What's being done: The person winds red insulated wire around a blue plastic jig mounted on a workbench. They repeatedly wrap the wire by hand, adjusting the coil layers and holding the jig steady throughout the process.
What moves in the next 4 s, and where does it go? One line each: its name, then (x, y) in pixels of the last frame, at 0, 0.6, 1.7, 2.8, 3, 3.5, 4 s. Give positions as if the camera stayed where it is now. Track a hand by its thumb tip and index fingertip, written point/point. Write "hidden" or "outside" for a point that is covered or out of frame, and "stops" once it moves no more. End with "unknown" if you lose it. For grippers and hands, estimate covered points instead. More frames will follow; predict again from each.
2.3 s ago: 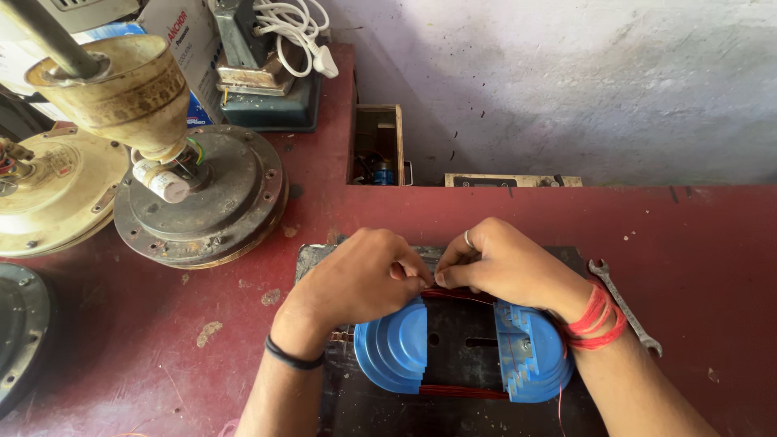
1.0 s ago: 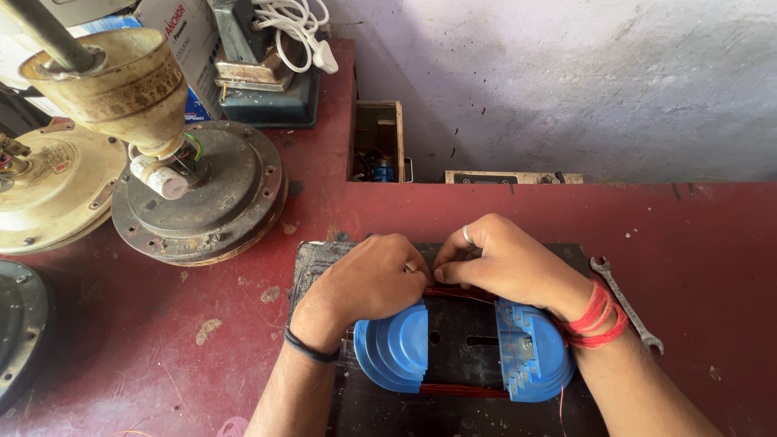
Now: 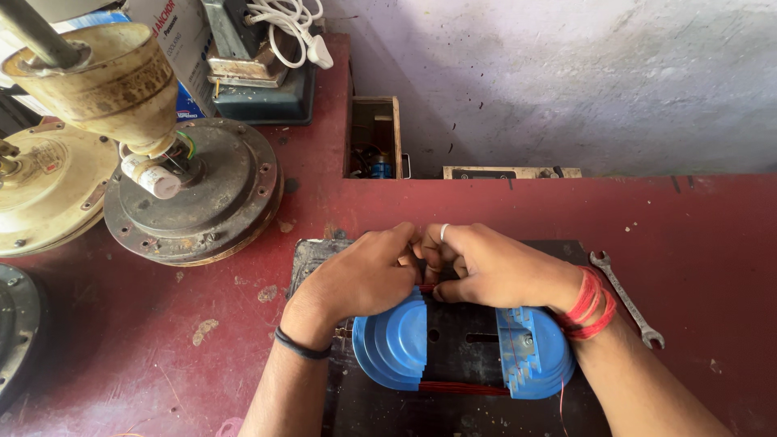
red insulated winding wire: (432, 289) (434, 291) (450, 293) stops
left hand: (401, 269)/(413, 255) (408, 256)/(417, 239) (417, 255)/(420, 225) (410, 269)/(429, 263) (400, 263)/(422, 261) (405, 268)/(422, 267) (411, 275)/(417, 268)
right hand: (434, 296)/(427, 265) (430, 287)/(429, 277) (439, 278)/(440, 271) (435, 282)/(439, 284) (437, 282)/(434, 274) stops

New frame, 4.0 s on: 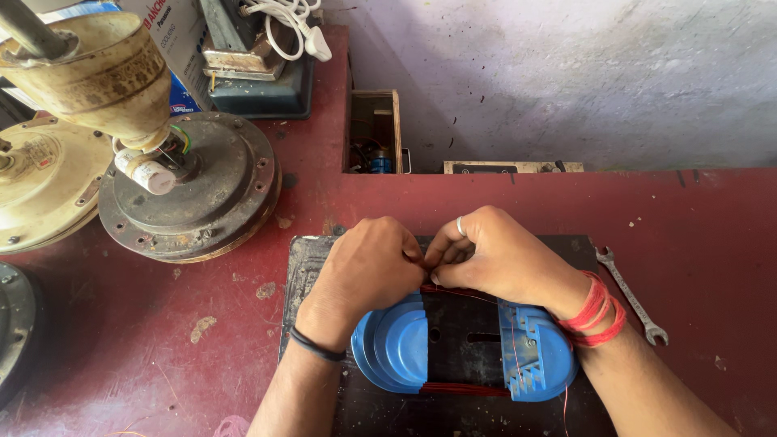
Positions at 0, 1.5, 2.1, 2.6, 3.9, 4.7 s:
left hand: (411, 272)/(417, 265) (426, 278)/(425, 252) (422, 274)/(425, 256) (413, 264)/(430, 247) (419, 281)/(430, 246) (426, 287)/(439, 248)
right hand: (438, 279)/(430, 268) (441, 287)/(429, 275) (432, 290)/(426, 275) (449, 308)/(431, 292) (444, 293)/(438, 282) (448, 280)/(441, 275)

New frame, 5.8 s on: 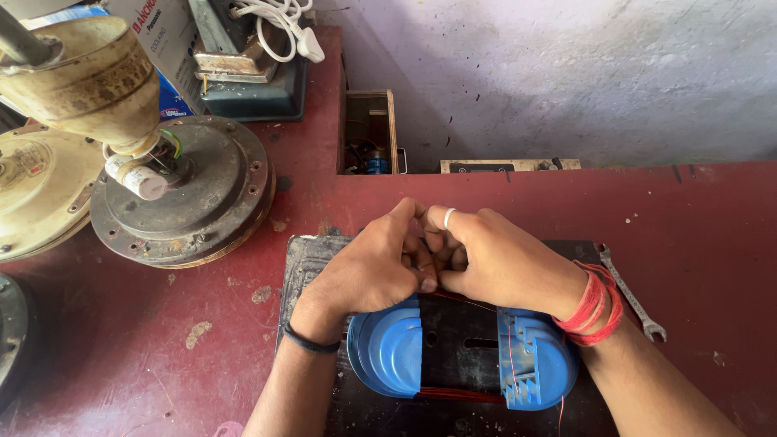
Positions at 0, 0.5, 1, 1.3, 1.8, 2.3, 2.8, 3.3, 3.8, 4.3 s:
blue winding jig on black base board: (460, 346) (462, 343) (459, 343) (457, 346) (466, 347) (450, 357) (464, 386) (457, 376) stops
red insulated winding wire: (449, 295) (438, 288) (436, 287) (432, 289) (463, 291) (448, 302) (459, 329) (452, 320) stops
left hand: (418, 276)/(426, 235) (418, 267)/(416, 226) (424, 263)/(413, 227) (429, 256)/(420, 235) (415, 267)/(425, 244) (414, 283)/(418, 267) (407, 285)/(405, 278) (424, 298)/(432, 289) (426, 315)/(439, 298) (427, 315)/(435, 307)
right hand: (430, 280)/(439, 256) (444, 276)/(450, 244) (456, 276)/(457, 244) (438, 290)/(461, 258) (456, 269)/(436, 260) (440, 282)/(434, 272) (466, 305)/(440, 295) (442, 297)/(430, 291) (442, 296)/(435, 297) (450, 299)/(442, 296)

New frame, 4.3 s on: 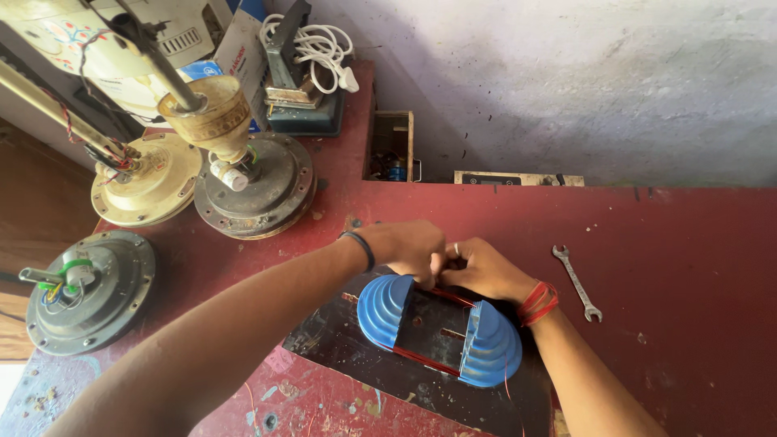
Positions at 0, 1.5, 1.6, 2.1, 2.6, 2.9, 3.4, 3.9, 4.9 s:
red insulated winding wire: (444, 295) (441, 292) (441, 292) (435, 298) (433, 296) (426, 296) (434, 305) (426, 299) (438, 305)
left hand: (422, 288)/(429, 283) (420, 276)/(416, 254) (419, 279)/(416, 256) (415, 287)/(424, 255) (403, 281)/(406, 271) (408, 279)/(409, 247) (404, 239)/(398, 229) (406, 243)/(397, 239) (403, 256)/(404, 239)
right hand: (442, 278)/(437, 276) (435, 280)/(431, 278) (433, 279)/(430, 276) (423, 289)/(437, 289) (432, 289)/(437, 287) (434, 295)/(440, 294) (431, 298)/(416, 294) (419, 295)/(411, 289) (421, 288)/(435, 301)

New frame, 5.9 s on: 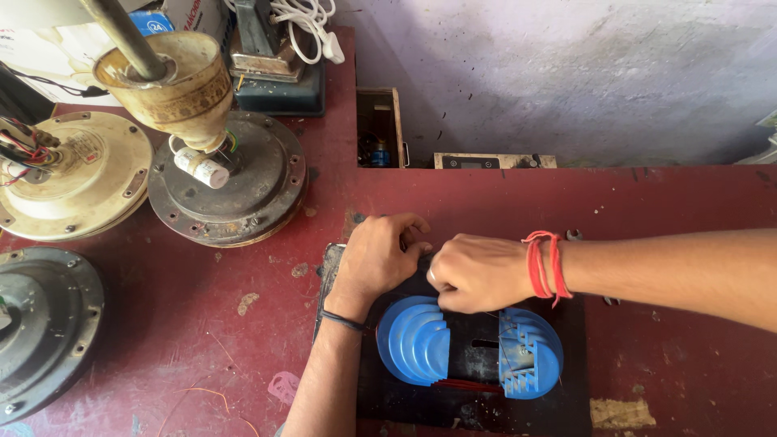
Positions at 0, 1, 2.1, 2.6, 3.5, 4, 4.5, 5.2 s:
right hand: (457, 294)/(482, 287) (445, 300)/(470, 289) (452, 301)/(468, 294) (456, 286)/(466, 291) (453, 295)/(479, 294) (456, 293)/(448, 292) (455, 300)/(474, 289) (451, 306)/(448, 302)

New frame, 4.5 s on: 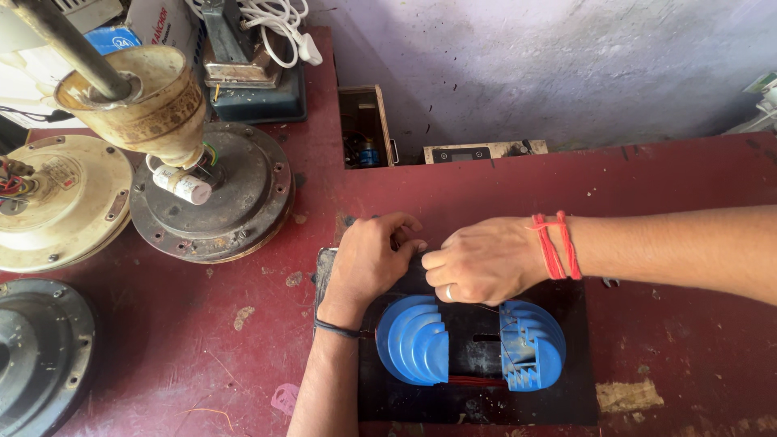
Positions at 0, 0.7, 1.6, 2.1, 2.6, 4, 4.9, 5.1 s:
blue winding jig on black base board: (471, 340) (474, 338) (471, 324) (472, 335) (483, 344) (477, 345) (482, 380) (483, 376)
red insulated winding wire: (461, 303) (462, 304) (555, 369) (518, 324) (583, 391) (549, 300) (538, 311) (544, 316)
left hand: (421, 244)/(415, 229) (420, 242)/(415, 227) (384, 270)/(393, 250) (389, 328)/(404, 293) (395, 341)/(408, 306) (387, 331)/(405, 300) (463, 409)/(420, 300) (466, 413)/(423, 298)
right hand: (451, 297)/(470, 284) (447, 303)/(445, 299) (551, 376)/(545, 381) (526, 332)/(524, 324) (596, 378)/(588, 358) (548, 296)/(540, 294) (542, 308)/(531, 312) (553, 319)/(538, 309)

